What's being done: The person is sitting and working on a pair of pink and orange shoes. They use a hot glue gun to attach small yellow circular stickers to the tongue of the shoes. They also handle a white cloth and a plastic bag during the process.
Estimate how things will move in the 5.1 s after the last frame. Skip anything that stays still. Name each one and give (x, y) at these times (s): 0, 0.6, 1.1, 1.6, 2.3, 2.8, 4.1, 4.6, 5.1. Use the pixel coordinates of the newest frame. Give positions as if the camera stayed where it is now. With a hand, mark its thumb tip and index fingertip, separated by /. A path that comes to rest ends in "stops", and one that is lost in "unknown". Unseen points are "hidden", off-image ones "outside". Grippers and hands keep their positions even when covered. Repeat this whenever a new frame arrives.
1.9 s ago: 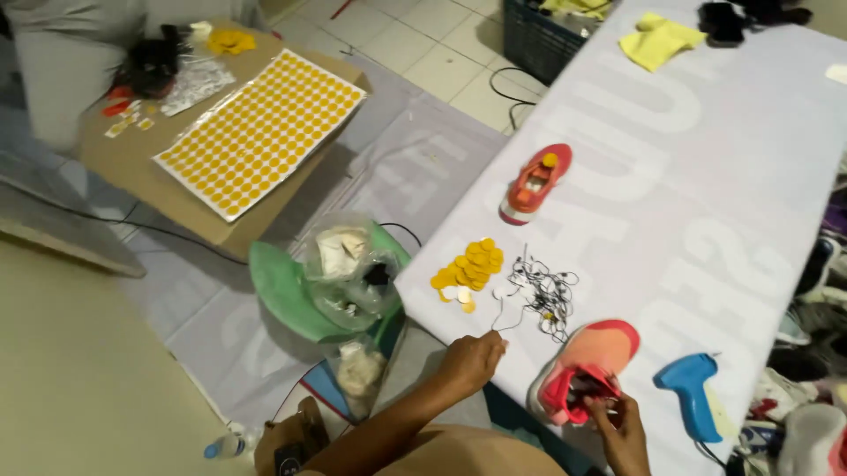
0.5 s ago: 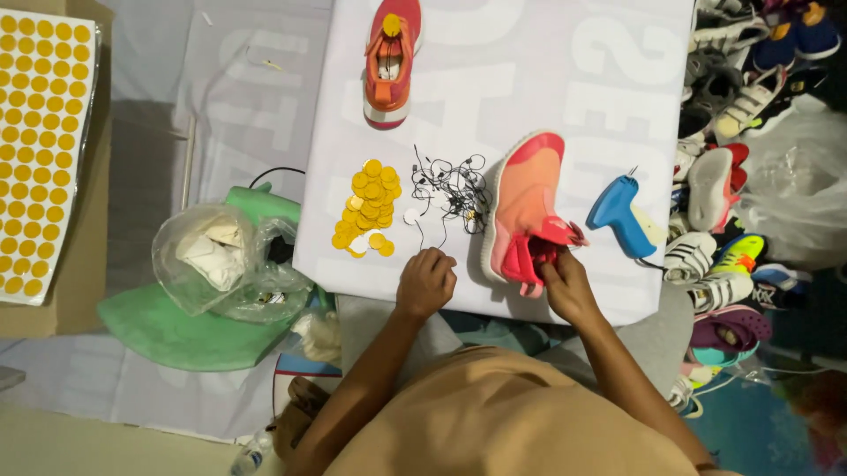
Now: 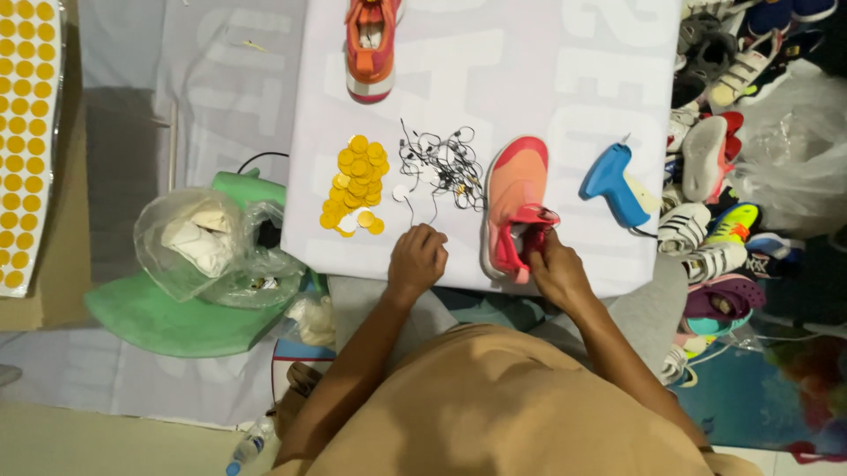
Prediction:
salmon-pink slip-on shoe: (516, 208) (522, 212) (494, 199) (522, 205) (543, 211) (554, 196) (492, 84) stops
round yellow and white tag on black string: (401, 193) (401, 193) (401, 193) (401, 193) (401, 193) (401, 193) (401, 193) (401, 193) (419, 228)
left hand: (438, 242)/(444, 240) (500, 255)/(482, 226) (456, 239)/(454, 244) (487, 252)/(477, 225) (491, 263)/(482, 263) (509, 257)/(500, 251) (480, 258)/(480, 229) (453, 263)/(459, 247) (456, 282)/(467, 262)
right hand: (533, 253)/(539, 240) (517, 265)/(535, 234) (500, 306)/(503, 258) (515, 290)/(521, 260) (516, 288)/(538, 241) (521, 289)/(544, 243) (524, 280)/(543, 244) (525, 269)/(547, 238) (526, 259)/(547, 233)

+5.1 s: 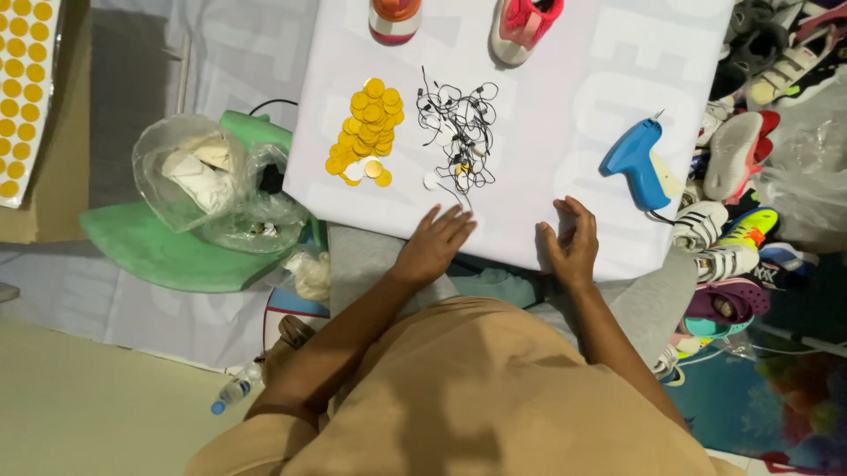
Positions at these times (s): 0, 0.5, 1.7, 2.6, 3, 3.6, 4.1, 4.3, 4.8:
round yellow and white tag on black string: (430, 180) (437, 198) (512, 241) (459, 193) (438, 186) (434, 170) (432, 171) (414, 163) (399, 181)
left hand: (462, 243)/(476, 223) (444, 207)/(442, 188) (502, 244)/(507, 233) (446, 193)/(452, 182) (431, 186)/(436, 175) (420, 171)/(421, 171) (444, 171)/(441, 166) (426, 166)/(431, 153) (402, 177)/(412, 170)
right hand: (539, 226)/(565, 200) (539, 225)/(560, 200) (502, 251)/(519, 234) (551, 266)/(551, 262) (542, 243)/(539, 234) (523, 247)/(526, 234) (550, 236)/(546, 226) (547, 236)/(543, 226) (556, 235)/(551, 226)

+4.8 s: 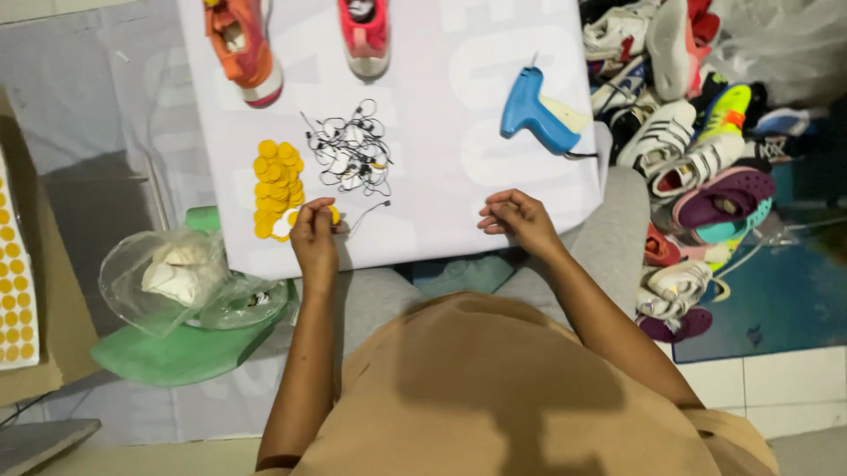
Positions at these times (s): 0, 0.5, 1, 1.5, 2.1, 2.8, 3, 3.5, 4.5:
pink and orange strap sneaker with yellow tag: (241, 45) (241, 45) (241, 45) (241, 45) (246, 30) (202, 45) (211, 73) stops
round yellow and white tag on black string: (332, 214) (330, 225) (342, 213) (345, 229) stops
left hand: (326, 211)/(333, 201) (325, 221)/(327, 213) (332, 216)/(336, 206) (303, 175)/(289, 155) (291, 84)/(270, 61) (244, 99)/(224, 79) (251, 101)/(208, 63) (443, 253)/(427, 218) (592, 253)/(612, 228)
right hand: (497, 207)/(490, 201) (493, 205)/(488, 201) (492, 205)/(487, 202) (422, 201)/(421, 172) (411, 200)/(415, 160) (410, 202)/(413, 166) (410, 202)/(414, 166) (418, 214)/(419, 176) (656, 238)/(662, 232)

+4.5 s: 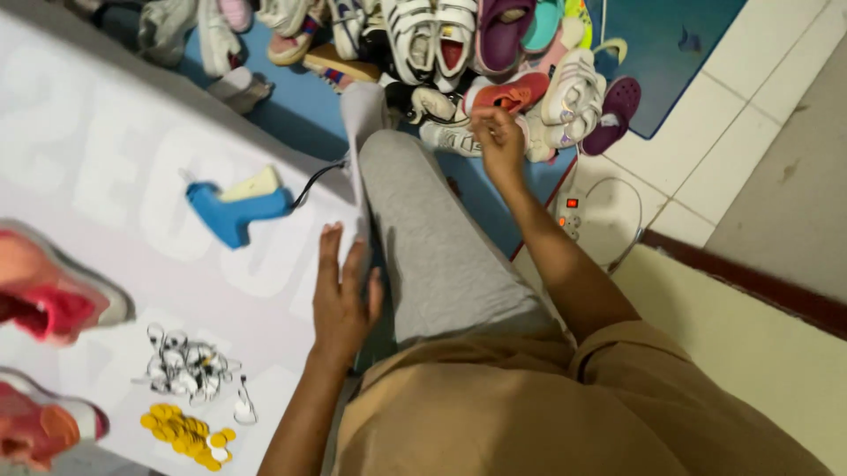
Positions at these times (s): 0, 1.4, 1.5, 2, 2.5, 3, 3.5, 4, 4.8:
pink and orange strap sneaker: (508, 95) (500, 65) (508, 72) (283, 299) (250, 331) (243, 329) (244, 329) (229, 345) (207, 340)
left hand: (375, 267)/(361, 240) (339, 290)/(319, 265) (334, 303)/(317, 278) (296, 323)/(305, 281) (297, 343)/(270, 322) (279, 345)/(222, 340) (292, 333)/(246, 323) (291, 326)/(261, 314) (224, 349)/(216, 339)
right hand: (474, 122)/(473, 112) (530, 71)/(524, 70) (527, 69)/(552, 55) (348, 341)/(317, 320) (299, 392)/(281, 389) (304, 329)/(300, 312) (278, 321)/(288, 322) (219, 357)/(229, 347) (253, 330)/(227, 295)

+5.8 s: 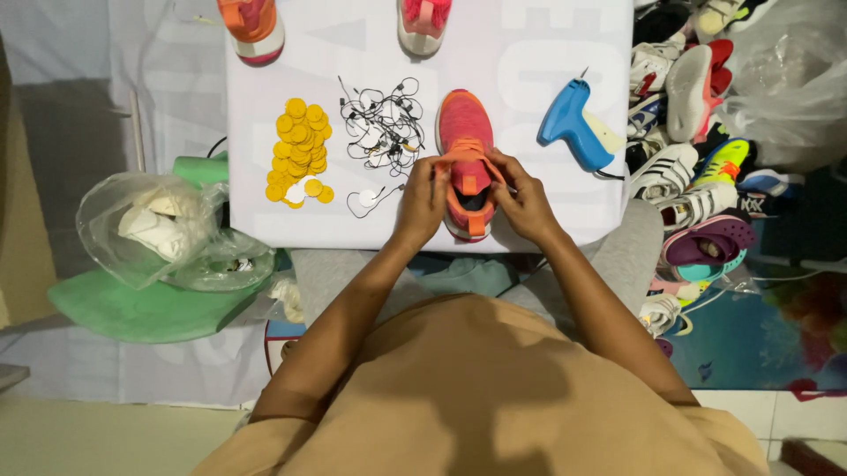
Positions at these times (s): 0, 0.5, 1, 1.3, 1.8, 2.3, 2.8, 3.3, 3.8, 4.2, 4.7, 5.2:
round yellow and white tag on black string: (368, 197) (384, 194) (388, 198) (402, 202) (419, 215) (428, 210) (434, 222) (444, 225) (434, 226) (427, 219) (409, 205) (391, 196)
left hand: (442, 173)/(446, 164) (382, 190)/(387, 180) (385, 200)/(375, 189) (398, 204)/(394, 196) (394, 209)/(398, 190) (396, 207)/(402, 185) (423, 226)/(427, 209) (429, 228)/(438, 221) (417, 223)/(431, 226) (417, 221)/(426, 214) (400, 216)/(403, 194) (386, 209)/(387, 187)
right hand: (497, 186)/(486, 152) (488, 184)/(495, 157) (477, 204)/(494, 166) (452, 216)/(454, 188) (415, 236)/(404, 217) (420, 222)/(412, 194) (428, 229)/(423, 218) (462, 189)/(458, 190) (519, 154)/(512, 152) (536, 148)/(517, 139) (536, 154)/(526, 137) (507, 170)/(505, 159)

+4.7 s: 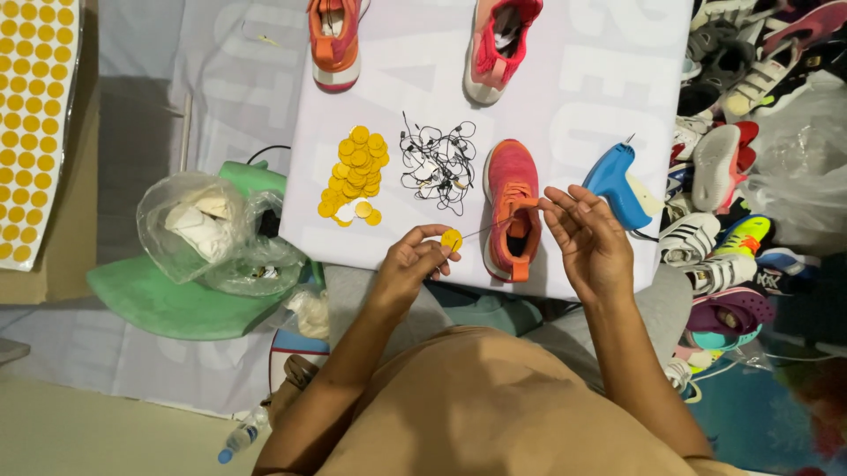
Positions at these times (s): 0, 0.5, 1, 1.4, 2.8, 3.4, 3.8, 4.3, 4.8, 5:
pink and orange strap sneaker: (511, 209) (511, 209) (513, 207) (513, 208) (484, 233) (486, 234) (495, 221) (492, 218) (457, 221) (455, 223)
round yellow and white tag on black string: (451, 239) (435, 228) (416, 209) (436, 210) (436, 210) (436, 210) (436, 210) (436, 210) hidden hidden
left hand: (445, 249)/(448, 228) (431, 242)/(434, 221) (432, 236)/(422, 213) (439, 230)/(434, 215) (492, 251)/(474, 208) (496, 236)/(464, 198) (514, 268)/(470, 202) (501, 278)/(469, 198) (467, 247)/(438, 198) (463, 251)/(433, 203)
right hand: (585, 205)/(575, 189) (552, 217)/(552, 207) (532, 204)/(532, 198) (544, 193)/(541, 190) (473, 324)/(477, 266) (482, 303)/(485, 278) (487, 290)/(493, 262) (483, 299)/(490, 265) (481, 303)/(473, 252) (494, 288)/(486, 260)

